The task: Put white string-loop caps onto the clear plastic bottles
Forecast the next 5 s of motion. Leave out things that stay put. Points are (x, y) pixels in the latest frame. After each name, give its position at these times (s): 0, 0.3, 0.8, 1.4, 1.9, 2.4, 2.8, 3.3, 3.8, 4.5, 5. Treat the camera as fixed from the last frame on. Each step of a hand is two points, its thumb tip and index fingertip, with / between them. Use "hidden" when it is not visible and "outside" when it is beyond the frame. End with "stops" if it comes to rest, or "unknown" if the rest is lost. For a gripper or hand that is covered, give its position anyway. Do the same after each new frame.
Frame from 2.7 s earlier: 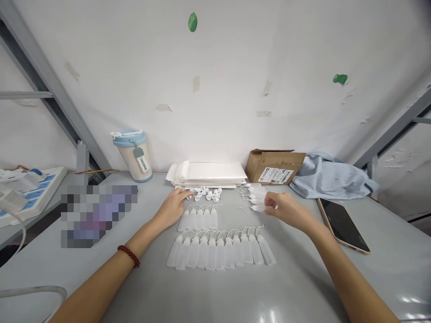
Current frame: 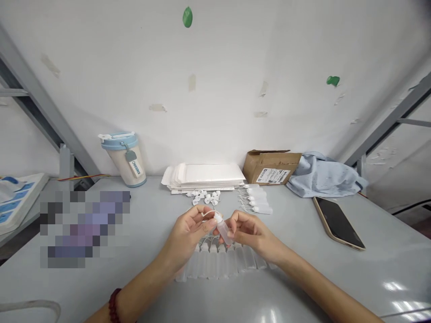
clear plastic bottle: (224, 231) (224, 232) (226, 233) (226, 238) (228, 235) (229, 236) (232, 234) (233, 228) (234, 228) (236, 228) (236, 231)
white bottle cap: (218, 218) (217, 216) (219, 218) (217, 225) (218, 226) (218, 229) (220, 232) (221, 228) (222, 230) (224, 232) (227, 235)
left hand: (217, 218)/(214, 218) (219, 219)/(220, 218) (220, 220)/(225, 214) (217, 225)/(221, 222) (219, 229)/(222, 221) (219, 232)/(227, 228) (223, 231)/(224, 237) (226, 233)/(228, 228) (224, 232)/(219, 253) (225, 230)/(225, 250) (224, 240)/(228, 243)
right hand: (229, 234)/(237, 234) (229, 234)/(237, 235) (232, 233)/(240, 234) (229, 237)/(237, 234) (231, 231)/(239, 231) (232, 223)/(233, 229) (229, 231)/(228, 224) (232, 224)/(233, 231) (235, 222)/(237, 231) (236, 224)/(235, 229) (234, 223)/(240, 234)

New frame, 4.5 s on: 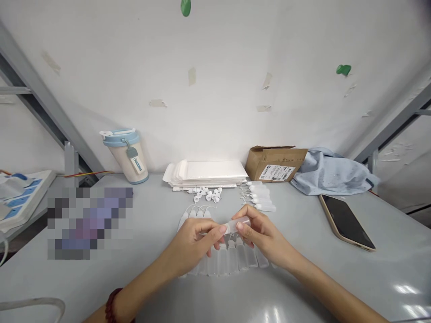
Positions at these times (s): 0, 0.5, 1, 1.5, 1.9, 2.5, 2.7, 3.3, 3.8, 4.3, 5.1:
clear plastic bottle: (236, 225) (237, 229) (235, 232) (257, 210) (264, 207) (265, 213) (267, 213) (268, 214) (270, 215) stops
clear plastic bottle: (207, 214) (207, 214) (207, 214) (207, 214) (207, 214) (207, 214) (207, 214) (207, 214) (207, 214) (207, 222) (252, 203)
white bottle cap: (224, 229) (227, 233) (226, 236) (247, 217) (258, 207) (258, 212) (261, 211) stops
white bottle cap: hidden hidden hidden hidden hidden hidden hidden hidden (198, 204) (192, 200) (208, 211)
left hand: (226, 227)/(226, 247) (225, 238)/(229, 241) (228, 237)/(219, 259) (208, 212)/(210, 217) (197, 202)/(202, 198) (199, 201)/(201, 203) (198, 201)/(201, 203) (195, 200)/(202, 198) (196, 204)/(201, 203) (192, 202)/(195, 200) (207, 215)/(213, 211)
right hand: (236, 221)/(236, 226) (235, 220)/(241, 232) (233, 225)/(235, 236) (248, 200)/(251, 208) (263, 202)/(267, 204) (270, 217)/(272, 213) (271, 216)/(271, 212) (260, 214)/(265, 212) (247, 218)/(249, 217) (212, 226)/(206, 230) (245, 208)/(242, 207)

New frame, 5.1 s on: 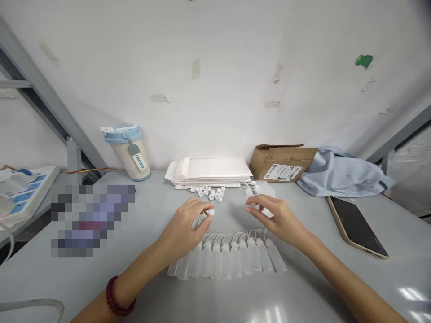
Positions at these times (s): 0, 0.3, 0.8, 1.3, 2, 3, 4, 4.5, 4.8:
clear plastic bottle: (257, 205) (238, 216) (236, 230) (238, 229) (237, 231) (235, 225) (237, 227) stops
white bottle cap: (211, 212) (219, 219) (225, 228) stops
left hand: (210, 216)/(216, 212) (219, 220)/(224, 217) (222, 227)/(227, 233) (224, 231)/(235, 230) (228, 232)/(232, 232) (226, 234)/(230, 232) (227, 228)/(223, 245) (228, 225)/(226, 249) (228, 229)/(222, 250)
right hand: (250, 210)/(247, 208) (244, 227)/(238, 231) (244, 239)/(235, 246) (240, 225)/(240, 225) (243, 220)/(241, 225) (239, 223)/(237, 230) (241, 223)/(241, 234) (241, 225)/(236, 224) (240, 226)/(240, 232)

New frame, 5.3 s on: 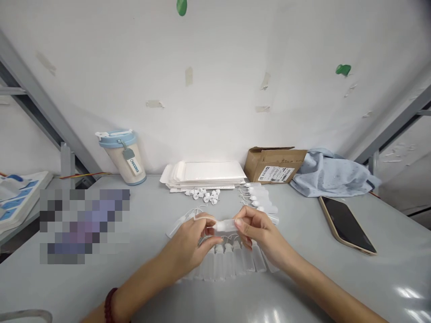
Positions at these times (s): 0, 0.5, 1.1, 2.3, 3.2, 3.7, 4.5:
clear plastic bottle: (228, 225) (265, 182) (257, 187) stops
clear plastic bottle: (271, 262) (271, 262) (271, 262) (274, 256) (235, 231) (229, 228) (230, 231)
white bottle cap: (215, 226) (255, 179) (249, 185) hidden hidden hidden hidden
white bottle cap: hidden hidden hidden (189, 202) (214, 222) (218, 225) (219, 229)
left hand: (219, 234)/(216, 232) (194, 197)/(200, 196) (191, 197)/(199, 200) (190, 202)/(194, 201) (216, 225)/(217, 217) (217, 226)/(222, 228) (220, 232)/(222, 231)
right hand: (235, 219)/(241, 228) (267, 182)/(267, 180) (263, 185)/(261, 183) (276, 253)/(294, 260) (230, 236)/(223, 233) (232, 225)/(220, 231) (234, 218)/(234, 226)

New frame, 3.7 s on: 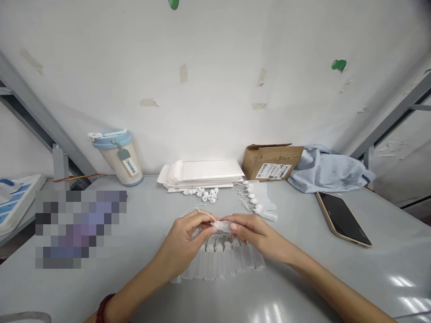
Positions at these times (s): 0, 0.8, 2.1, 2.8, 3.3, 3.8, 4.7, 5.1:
clear plastic bottle: (227, 227) (229, 230) (229, 231) (230, 233) (227, 229) (231, 229) (230, 233) (256, 188)
white bottle cap: (217, 224) (218, 228) (217, 230) (219, 233) (217, 231) (219, 232) (221, 235) (246, 186)
left hand: (215, 226)/(220, 227) (218, 232)/(221, 231) (220, 234)/(221, 238) (222, 229)/(217, 249) (222, 234)/(221, 237) (221, 230)/(221, 257) (222, 239)/(206, 263) (207, 215)/(211, 217)
right hand: (231, 224)/(218, 231) (232, 217)/(232, 225) (231, 217)/(232, 227) (232, 219)/(232, 227) (231, 221)/(230, 233) (235, 226)/(230, 229) (230, 228)/(233, 241) (256, 188)/(252, 189)

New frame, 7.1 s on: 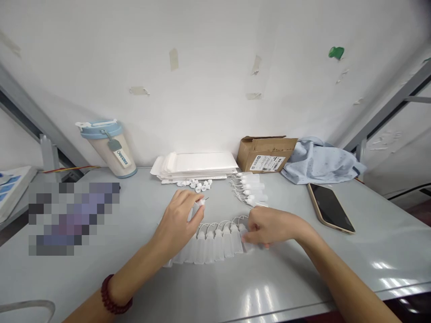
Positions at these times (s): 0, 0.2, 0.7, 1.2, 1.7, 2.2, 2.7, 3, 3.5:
clear plastic bottle: (246, 240) (251, 227) (226, 210) (223, 215) (222, 215) (220, 217) stops
white bottle cap: (201, 202) (204, 205) (208, 205) (211, 208) (210, 211) (213, 212) (211, 216) stops
left hand: (201, 206)/(206, 200) (205, 209)/(209, 205) (211, 207)/(212, 204) (212, 209)/(213, 206) (213, 209)/(211, 210) (211, 206)/(213, 213) (217, 216)/(211, 221) (218, 220)/(213, 221) (213, 210)/(208, 228)
right hand: (249, 239)/(268, 245) (255, 232)/(269, 235) (223, 214)/(225, 214) (219, 217)/(224, 216) (219, 219)/(219, 216) (217, 220)/(217, 226) (216, 224)/(216, 232) (218, 223)/(221, 235) (220, 217)/(218, 229)

